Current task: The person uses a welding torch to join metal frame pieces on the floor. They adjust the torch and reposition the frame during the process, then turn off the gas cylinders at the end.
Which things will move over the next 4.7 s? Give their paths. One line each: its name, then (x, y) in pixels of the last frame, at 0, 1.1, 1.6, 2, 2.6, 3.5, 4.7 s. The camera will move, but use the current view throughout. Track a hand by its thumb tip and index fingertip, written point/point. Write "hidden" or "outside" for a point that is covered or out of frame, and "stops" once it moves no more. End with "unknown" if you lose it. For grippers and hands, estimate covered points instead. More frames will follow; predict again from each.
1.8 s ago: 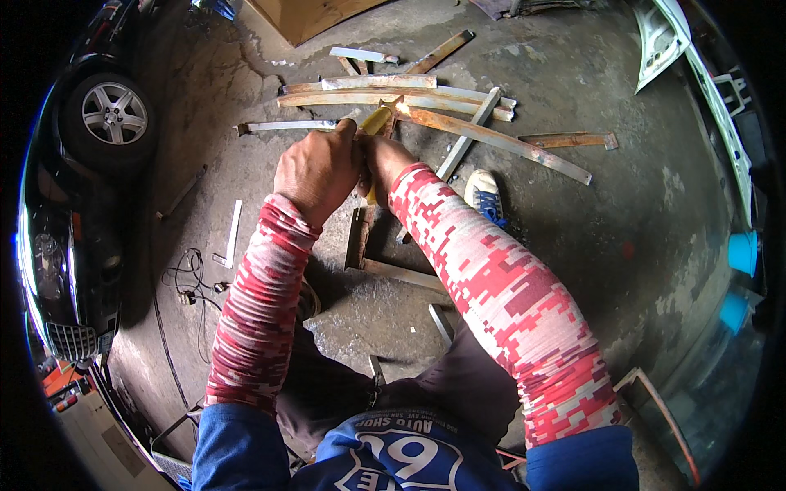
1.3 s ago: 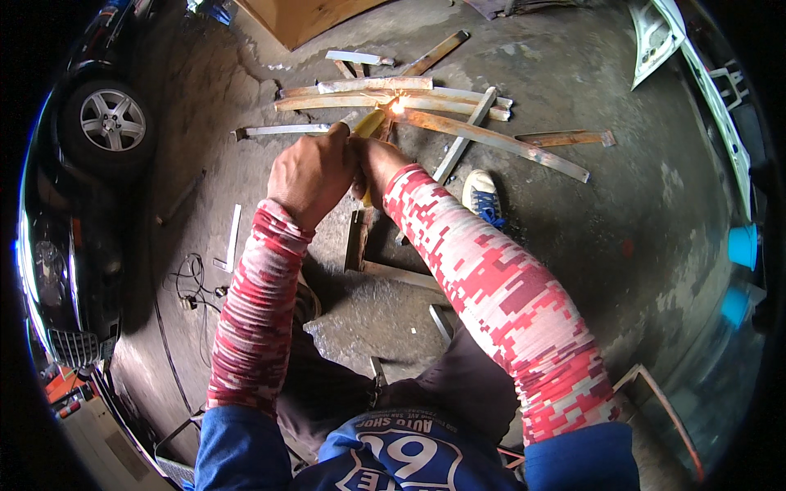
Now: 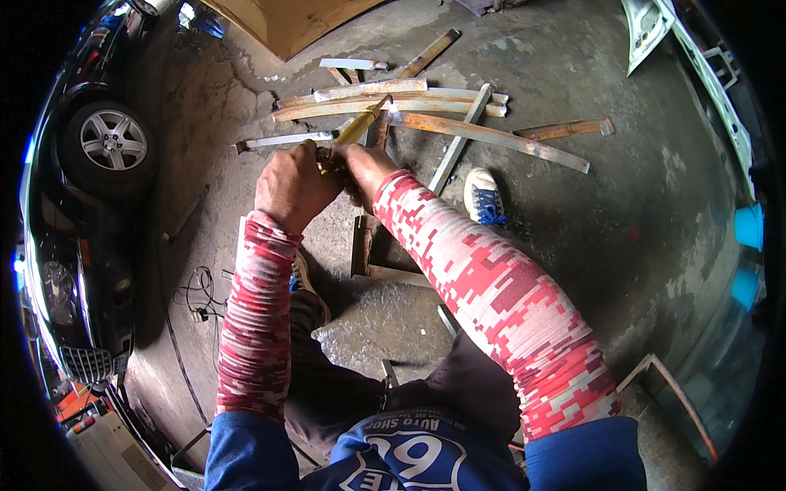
left hand: (340, 168)/(312, 161) (343, 155)/(328, 149) (345, 154)/(330, 150) (346, 153)/(328, 152) (341, 154)/(323, 152) (341, 153)/(322, 154) (343, 158)/(320, 162)
right hand: (336, 141)/(333, 161) (337, 154)/(339, 164) (339, 149)/(340, 162) (339, 153)/(340, 165) stops

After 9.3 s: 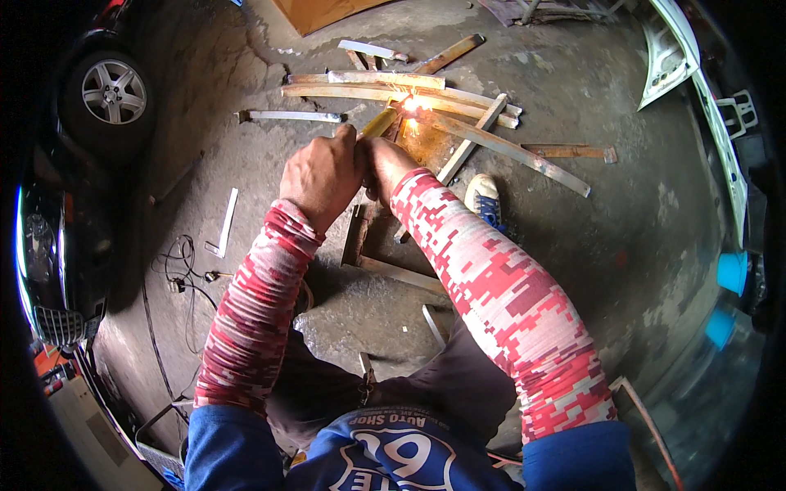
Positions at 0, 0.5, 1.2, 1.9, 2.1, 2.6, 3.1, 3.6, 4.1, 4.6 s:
right hand: (355, 146)/(353, 156) (357, 142)/(356, 155) (357, 142)/(362, 157) (361, 144)/(359, 156) (362, 141)/(352, 153) (362, 140)/(353, 153) (365, 137)/(361, 154) stops

